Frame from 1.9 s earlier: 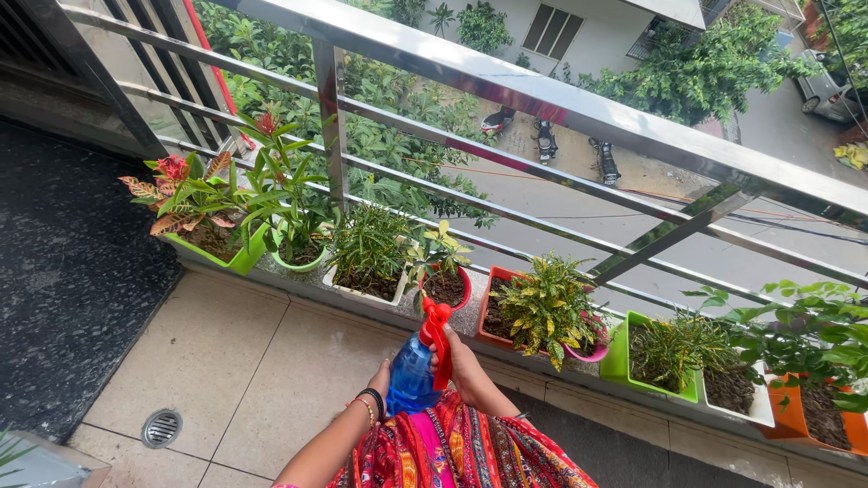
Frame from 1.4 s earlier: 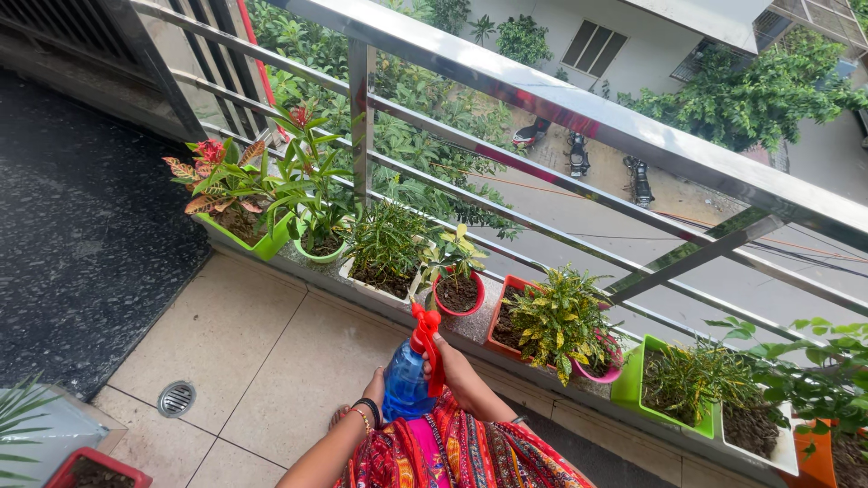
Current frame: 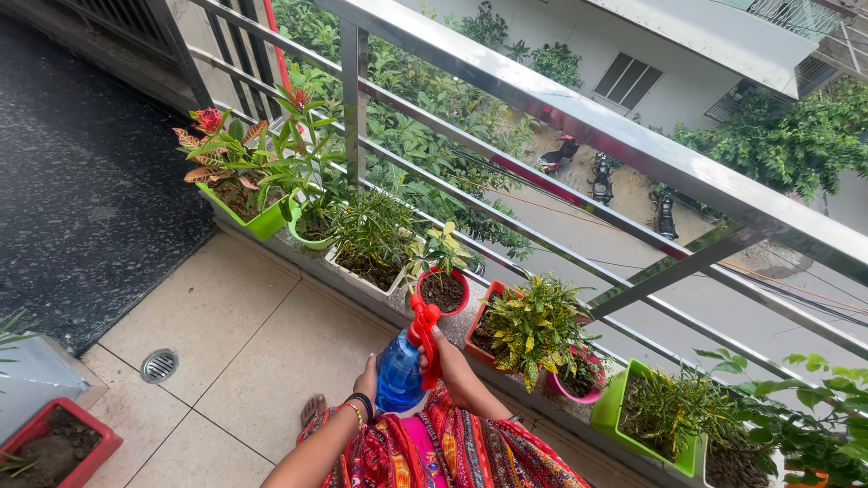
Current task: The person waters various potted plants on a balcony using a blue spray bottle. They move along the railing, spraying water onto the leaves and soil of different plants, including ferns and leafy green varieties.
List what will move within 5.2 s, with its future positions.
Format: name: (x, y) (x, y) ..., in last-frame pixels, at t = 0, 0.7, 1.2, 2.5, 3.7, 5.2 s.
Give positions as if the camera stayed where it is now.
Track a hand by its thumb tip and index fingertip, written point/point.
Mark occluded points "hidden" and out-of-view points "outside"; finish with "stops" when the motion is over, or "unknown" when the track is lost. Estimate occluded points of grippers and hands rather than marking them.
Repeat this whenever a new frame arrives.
blue spray bottle with red pump top: (407, 362) (394, 359) (357, 308) (340, 313) (342, 295) (365, 305)
left hand: (371, 349)/(388, 367) (361, 348)/(378, 367) (323, 297)/(343, 307) (316, 315)/(342, 325) (307, 295)/(329, 305) (335, 299)/(347, 312)
right hand: (439, 328)/(422, 352) (425, 322)/(404, 347) (385, 286)/(368, 305) (358, 274)/(346, 296) (367, 261)/(355, 285) (395, 269)/(378, 291)

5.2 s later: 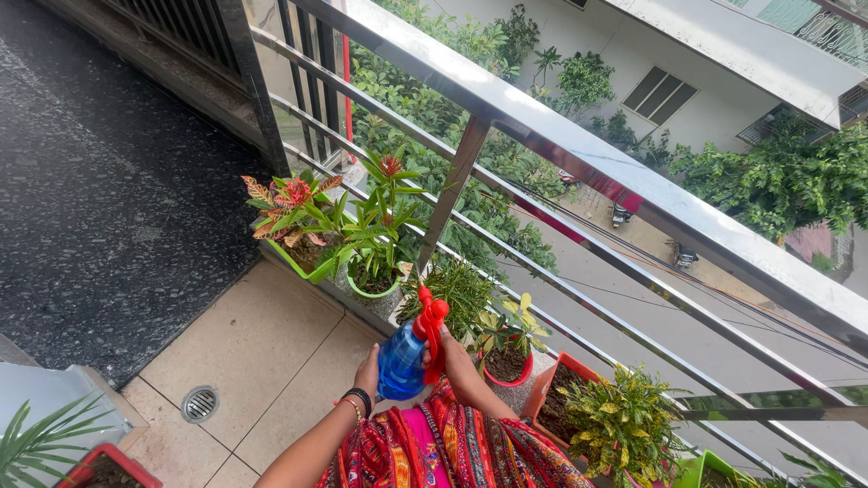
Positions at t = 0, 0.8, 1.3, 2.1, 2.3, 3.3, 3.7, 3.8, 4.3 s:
blue spray bottle with red pump top: (408, 355) (392, 369) (377, 358) (381, 361) (383, 366) (402, 377) (406, 355) stops
left hand: (375, 343)/(385, 353) (368, 362)/(399, 369) (342, 349)/(363, 353) (347, 353)/(362, 363) (352, 359)/(375, 369) (384, 371)/(415, 373) (367, 343)/(380, 355) (368, 341)/(378, 349) (369, 346)/(380, 357)
right hand: (447, 328)/(427, 347) (417, 341)/(406, 360) (404, 345)/(393, 356) (408, 339)/(398, 360) (407, 341)/(398, 362) (433, 340)/(419, 365) (448, 333)/(429, 352) stops

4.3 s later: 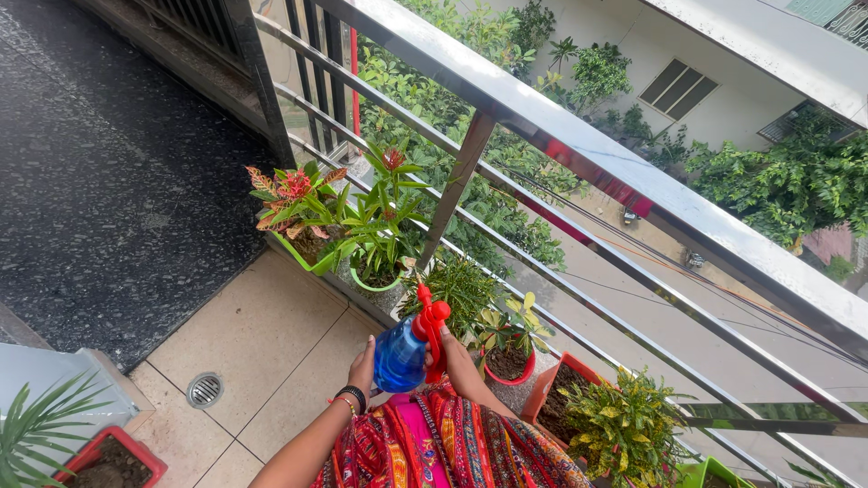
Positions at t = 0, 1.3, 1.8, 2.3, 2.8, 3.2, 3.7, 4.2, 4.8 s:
blue spray bottle with red pump top: (408, 348) (407, 364) (399, 359) (405, 364) (405, 364) (405, 372) (418, 371) (420, 379) (423, 378)
left hand: (370, 336)/(381, 347) (378, 356)/(401, 365) (369, 348)/(386, 354) (375, 355)/(400, 363) (372, 354)/(391, 368) (384, 369)/(417, 375) (384, 357)/(408, 375) (388, 370)/(414, 382) (392, 371)/(418, 384)
right hand: (447, 329)/(429, 348) (437, 337)/(425, 359) (427, 345)/(414, 351) (429, 343)/(422, 365) (432, 339)/(422, 362) (431, 344)/(421, 370) (454, 342)/(437, 365) (457, 348)/(442, 371) (462, 346)/(444, 370)

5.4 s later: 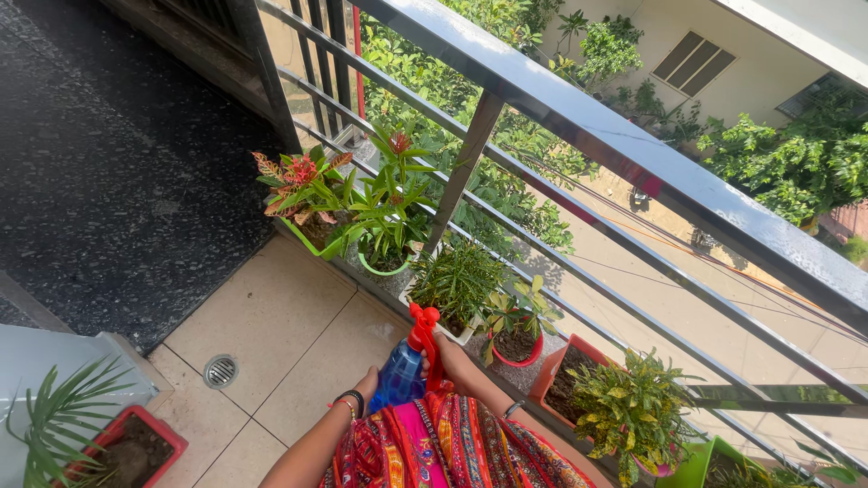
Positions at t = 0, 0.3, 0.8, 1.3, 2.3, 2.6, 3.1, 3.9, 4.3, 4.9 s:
blue spray bottle with red pump top: (406, 366) (400, 357) (386, 346) (382, 342) (408, 323) (412, 318) (408, 326) (394, 349) stops
left hand: (379, 361)/(409, 373) (368, 348)/(392, 370) (354, 339)/(372, 345) (346, 335)/(365, 339) (368, 315)/(383, 326) (372, 312)/(386, 322) (371, 316)/(396, 321) (365, 331)/(398, 336) (363, 337)/(393, 340) (357, 331)/(379, 333)
right hand: (437, 328)/(425, 355) (429, 328)/(418, 352) (412, 328)/(404, 348) (408, 331)/(398, 351) (454, 316)/(429, 329) (455, 316)/(432, 326) (451, 319)/(428, 332) (421, 344)/(408, 356) (424, 346)/(410, 350) (430, 338)/(436, 293)

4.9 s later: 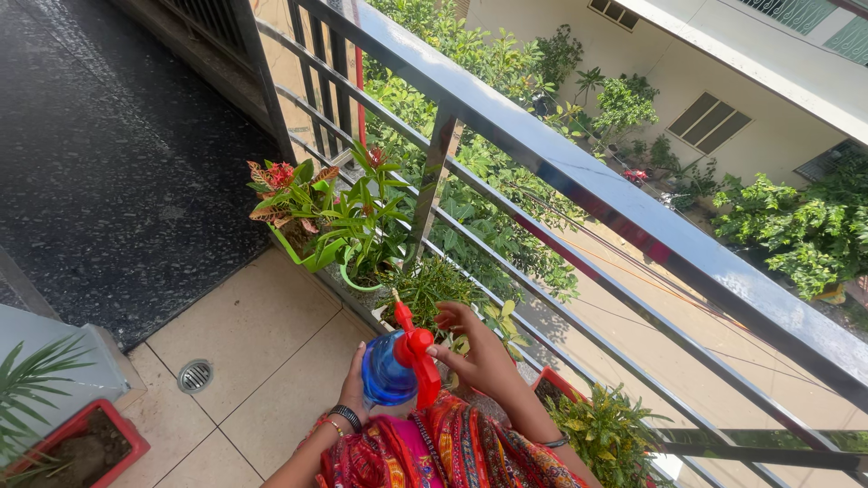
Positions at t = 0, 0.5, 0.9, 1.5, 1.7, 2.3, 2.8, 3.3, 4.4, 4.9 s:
blue spray bottle with red pump top: (396, 363) (399, 358) (390, 369) (387, 369) (390, 358) (389, 367) (394, 359) (392, 350) (389, 351) (363, 358)
left hand: (361, 345)/(383, 349) (361, 336)/(387, 339) (360, 342)/(390, 344) (353, 347)/(381, 348) (355, 336)/(379, 339) (353, 341)/(377, 345) (359, 334)/(380, 336) (358, 327)/(385, 325) (349, 331)/(373, 333) (328, 346)/(359, 337)
right hand: (432, 352)/(441, 310) (431, 343)/(427, 312) (404, 359)/(395, 336) (398, 352)/(391, 329) (453, 341)/(458, 309) (457, 344)/(465, 321) (453, 348)/(457, 319) (407, 338)/(399, 313) (424, 327)/(415, 306) (415, 353)/(416, 315)

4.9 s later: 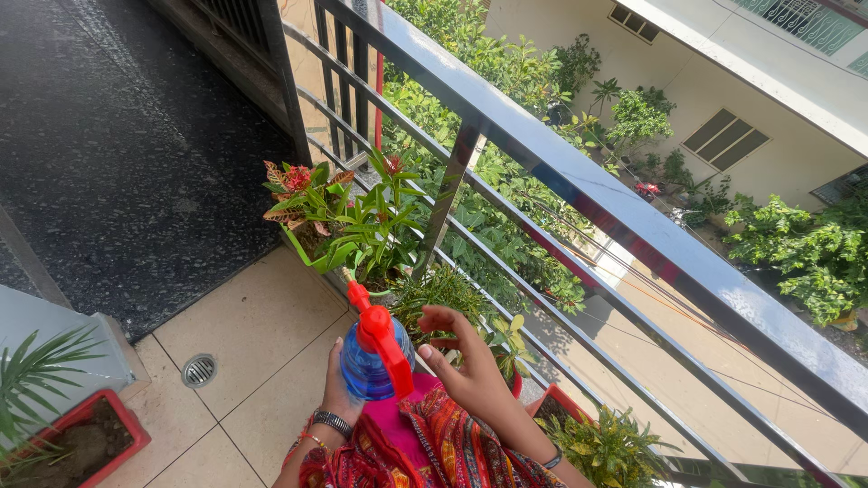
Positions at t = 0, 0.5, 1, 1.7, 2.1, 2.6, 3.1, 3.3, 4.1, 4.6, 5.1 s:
blue spray bottle with red pump top: (372, 355) (355, 400) (281, 432) (192, 437) (177, 435) (196, 414) (205, 428) (206, 427) (207, 421) (211, 416) (177, 428)
left hand: (339, 340)/(369, 334) (316, 395)/(344, 381) (252, 441)/(284, 423) (189, 465)/(204, 420) (183, 471)/(203, 431) (210, 440)/(227, 407) (213, 463)/(231, 430) (214, 460)/(231, 427) (217, 455)/(238, 425) (217, 455)/(244, 432) (177, 470)/(210, 439)
right hand: (425, 349)/(427, 313) (379, 400)/(371, 424) (268, 410)/(282, 440) (134, 418)/(164, 428) (109, 425)/(147, 427) (124, 424)/(163, 418) (141, 426)/(175, 423) (139, 424)/(176, 422) (137, 412)/(168, 414) (134, 400)/(159, 408) (98, 432)/(129, 433)

